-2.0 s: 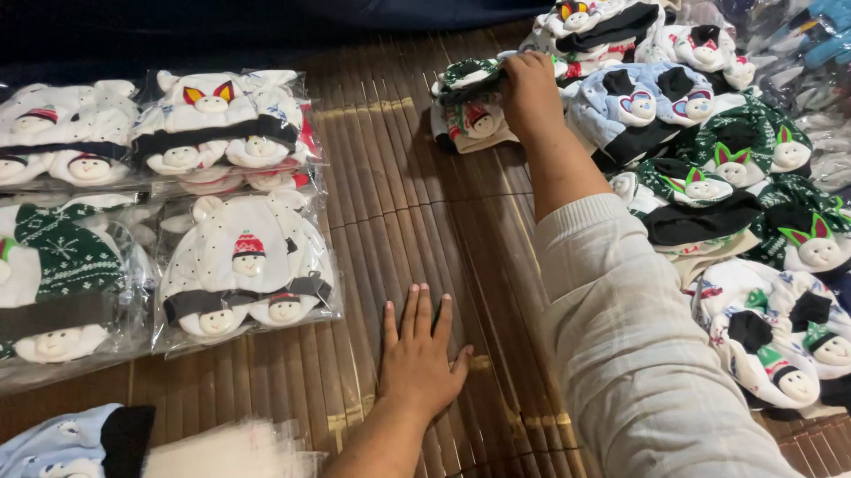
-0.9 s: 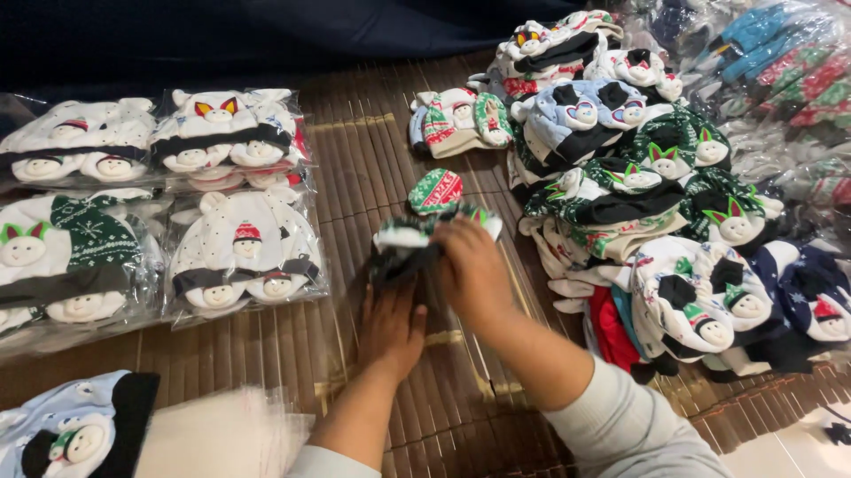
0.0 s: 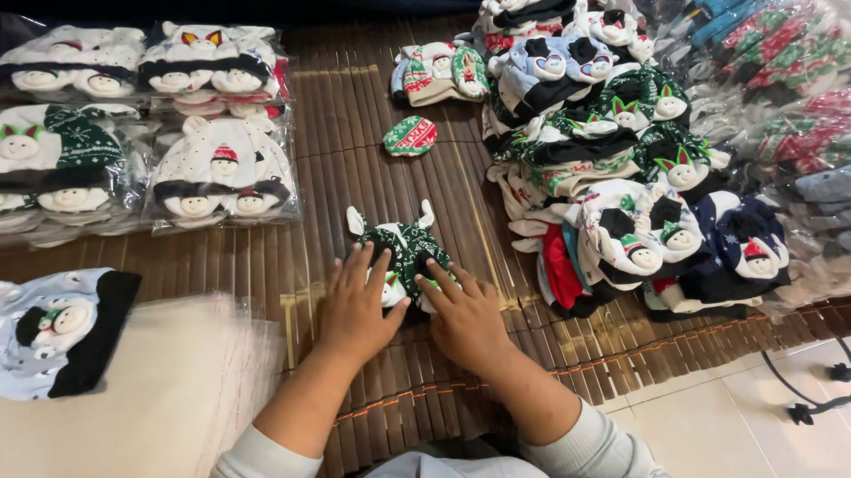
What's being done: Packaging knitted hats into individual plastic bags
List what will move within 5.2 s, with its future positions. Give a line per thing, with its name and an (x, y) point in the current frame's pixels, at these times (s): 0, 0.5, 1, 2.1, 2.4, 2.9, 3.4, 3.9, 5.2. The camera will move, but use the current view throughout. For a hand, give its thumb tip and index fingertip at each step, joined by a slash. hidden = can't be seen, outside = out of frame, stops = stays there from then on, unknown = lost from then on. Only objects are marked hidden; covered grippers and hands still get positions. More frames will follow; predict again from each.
green bootie with white face: (383, 266) (343, 261) (315, 263) (317, 275) stops
green bootie with white face: (428, 266) (452, 261) (459, 250) (464, 255) (464, 255) (463, 249) (469, 258) (477, 250) (409, 311)
left hand: (405, 301)/(388, 252) (325, 268)/(329, 268) (335, 308)/(336, 273) (408, 294)/(398, 267) (416, 273)/(395, 241) (419, 293)/(398, 243) (396, 317)/(409, 273) (395, 308)/(408, 273) (389, 287)/(391, 259)
right hand: (436, 314)/(418, 275) (471, 276)/(462, 262) (460, 284)/(451, 253) (417, 309)/(412, 296) (417, 310)/(415, 302) (434, 313)/(432, 271) (478, 312)/(462, 268) (498, 279)/(491, 251) (413, 353)/(400, 321)

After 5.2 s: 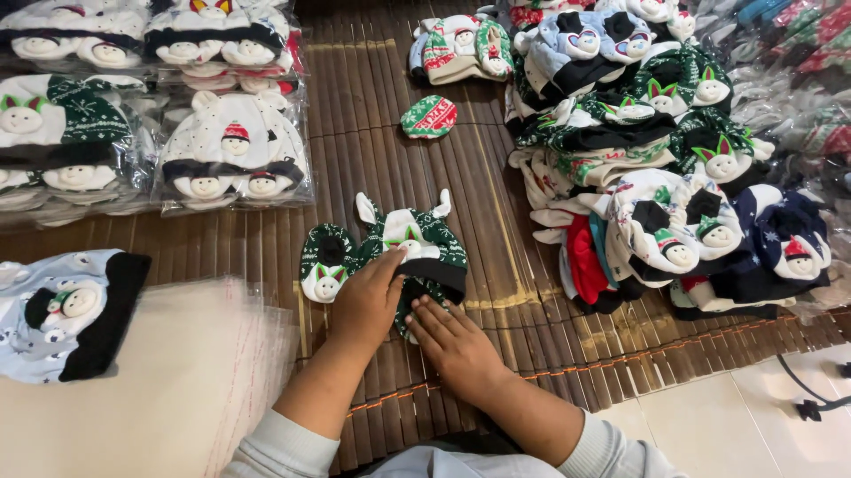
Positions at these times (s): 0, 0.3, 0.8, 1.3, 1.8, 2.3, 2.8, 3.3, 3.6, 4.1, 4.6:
green and white snowflake knitted hat: (414, 252) (415, 250) (410, 254) (410, 248) (420, 250) (410, 273) (416, 255) (416, 245) (410, 245) (407, 250) (403, 254)
green bootie with white face: (327, 263) (327, 263) (327, 263) (327, 263) (325, 257) (392, 241) (494, 251) (401, 278) (397, 304) (388, 318) (399, 317)
green bootie with white face: (419, 303) (445, 292) (449, 299) stops
left hand: (399, 279)/(402, 250) (414, 282)/(428, 253) (401, 296)/(416, 265) (403, 309)/(404, 266) (397, 306)/(401, 275) (402, 302)/(415, 275) (409, 295)/(403, 285) (380, 278)/(378, 268) (388, 278)/(391, 263) (376, 307)/(383, 281) (368, 312)/(372, 285)
right hand: (424, 348)/(411, 314) (445, 309)/(438, 288) (467, 307)/(458, 286) (385, 304)/(373, 274) (336, 297)/(316, 259) (417, 237)/(408, 214) (517, 256)/(516, 238) (406, 329)/(390, 298) (402, 330)/(390, 302) (387, 341)/(385, 311) (450, 290)/(447, 267)

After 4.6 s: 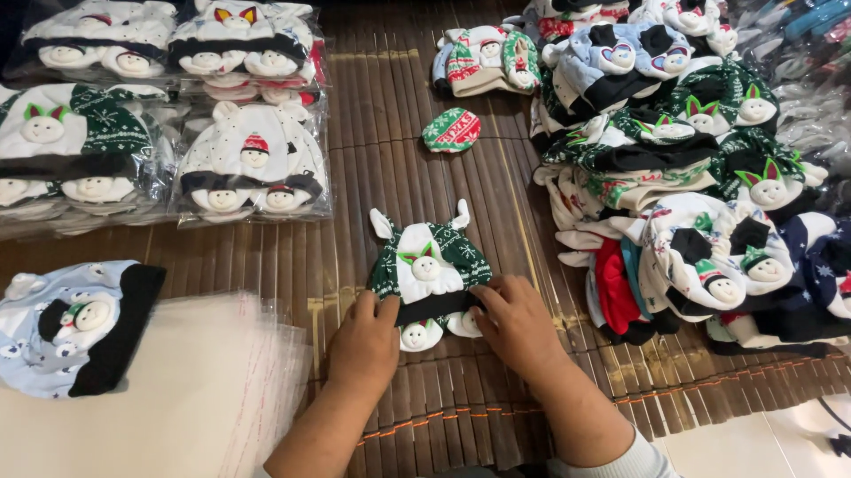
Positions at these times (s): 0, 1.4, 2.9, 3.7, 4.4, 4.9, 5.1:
left hand: (389, 330)/(395, 302) (420, 271)/(420, 241) (426, 291)/(406, 253) (397, 295)/(362, 302) (418, 299)/(392, 267) (407, 297)/(405, 286) (407, 303)/(407, 288)
right hand: (476, 313)/(473, 288) (449, 268)/(441, 251) (435, 291)/(432, 252) (466, 293)/(493, 288) (444, 296)/(466, 268) (396, 335)/(409, 286) (406, 319)/(401, 293)

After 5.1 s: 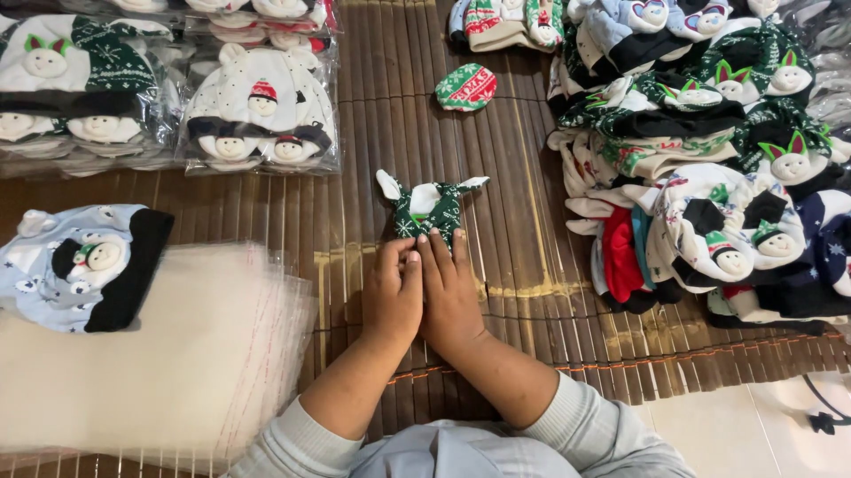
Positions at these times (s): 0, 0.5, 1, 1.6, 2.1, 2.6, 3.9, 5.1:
green and white snowflake knitted hat: (428, 219) (417, 226) (415, 230) (422, 226) (498, 215) (508, 216) (511, 212) (482, 368)
clear plastic bag: hidden hidden (142, 373) (152, 286) (395, 244) (383, 243) (378, 229) (381, 225)
left hand: (417, 257)/(417, 243) (327, 317)/(314, 286) (224, 375)/(213, 358) (166, 325)/(167, 311) (439, 323)/(444, 302) (403, 320)/(418, 294) (397, 288)/(382, 299) (411, 299)/(410, 270)
right hand: (415, 271)/(411, 245) (420, 284)/(420, 239) (418, 287)/(421, 244) (437, 278)/(441, 234) (516, 254)/(535, 214) (520, 260)/(511, 229) (515, 256)/(511, 230) (553, 390)/(533, 377)

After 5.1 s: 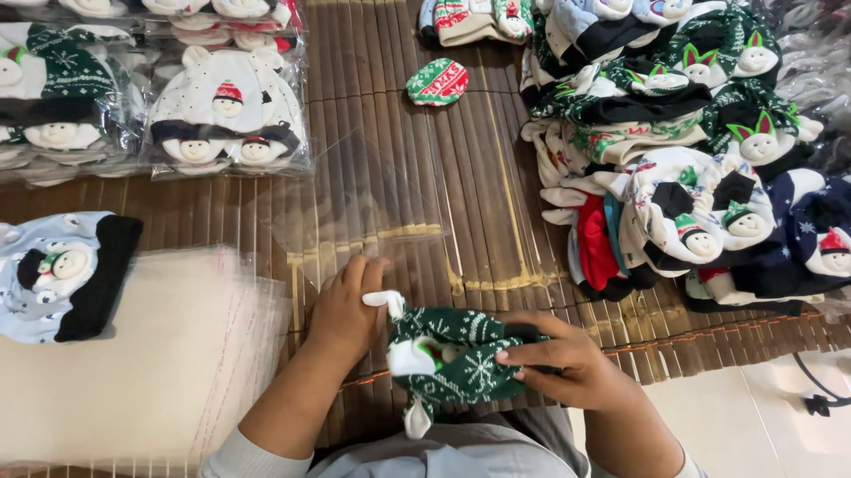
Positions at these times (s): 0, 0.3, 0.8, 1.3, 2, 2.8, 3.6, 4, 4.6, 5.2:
green and white snowflake knitted hat: (452, 355) (486, 326) (456, 290) (458, 273) (445, 271) (444, 249) (413, 227) (410, 221) (423, 239) (391, 206)
green bootie with white face: hidden hidden hidden hidden hidden hidden hidden hidden (484, 266) (453, 227)
clear plastic bag: (352, 219) (362, 221) (361, 219) (363, 207) (368, 212) (404, 204) (407, 216) (404, 221) (415, 229) (405, 222)
left hand: (386, 291)/(383, 262) (391, 305)/(390, 265) (399, 289)/(410, 267) (412, 295)/(407, 260) (398, 284)/(400, 243) (473, 299)/(492, 256) (467, 316)/(481, 271) (463, 307)/(465, 260) (465, 319)/(477, 274) (462, 298)/(477, 260)
right hand: (522, 373)/(501, 360) (531, 350)/(512, 327) (485, 314)/(475, 286) (484, 298)/(486, 267) (461, 320)/(454, 288) (470, 313)/(483, 280) (443, 294)/(447, 245) (431, 282)/(456, 234) (442, 341)/(443, 285) (418, 288)/(390, 254)

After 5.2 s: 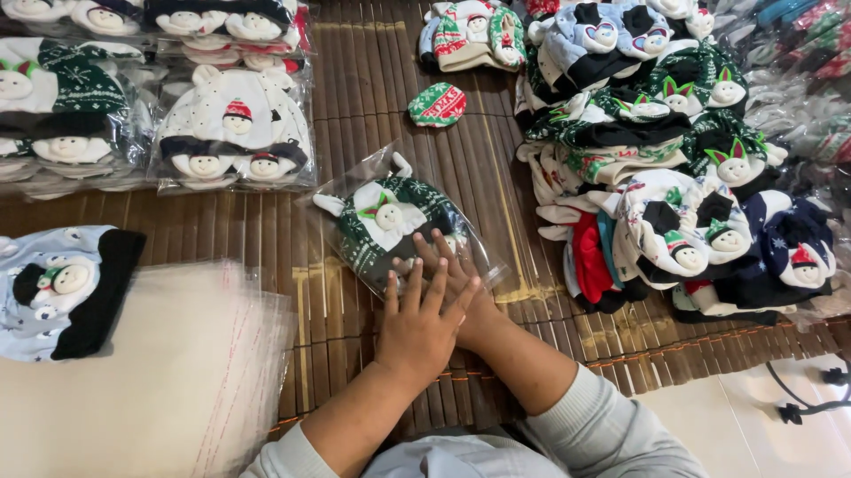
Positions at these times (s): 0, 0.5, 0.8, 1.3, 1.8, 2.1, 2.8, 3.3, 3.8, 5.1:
green and white snowflake knitted hat: (395, 223) (384, 215) (390, 216) (404, 234) (405, 235) (403, 235) (410, 234) (408, 231) (410, 234) (409, 247)
green bootie with white face: (402, 270) (388, 266) (392, 268) (394, 291) (388, 289) (388, 290) (398, 301) (399, 303) (396, 302) (388, 302)
green bootie with white face: (455, 244) (451, 239) (448, 236) (443, 275) (441, 276) (440, 276) (432, 295) (430, 298) (434, 296) (443, 296)
clear plastic bag: (410, 239) (402, 229) (403, 229) (410, 259) (410, 266) (408, 268) (410, 280) (407, 282) (410, 281) (414, 285)
left hand: (464, 313)/(480, 277) (459, 311)/(475, 275) (456, 329)/(476, 296) (430, 358)/(449, 325) (350, 286)/(333, 273) (350, 289)/(338, 274) (401, 244)/(398, 199) (401, 246)/(396, 205) (405, 241)/(400, 201) (342, 328)/(343, 324)
right hand: (418, 304)/(392, 270) (398, 285)/(383, 250) (399, 270)/(384, 254) (458, 382)/(444, 358) (483, 259)/(483, 257) (478, 262)/(477, 263) (412, 239)/(414, 203) (409, 242)/(411, 206) (410, 242)/(410, 206) (484, 308)/(484, 307)

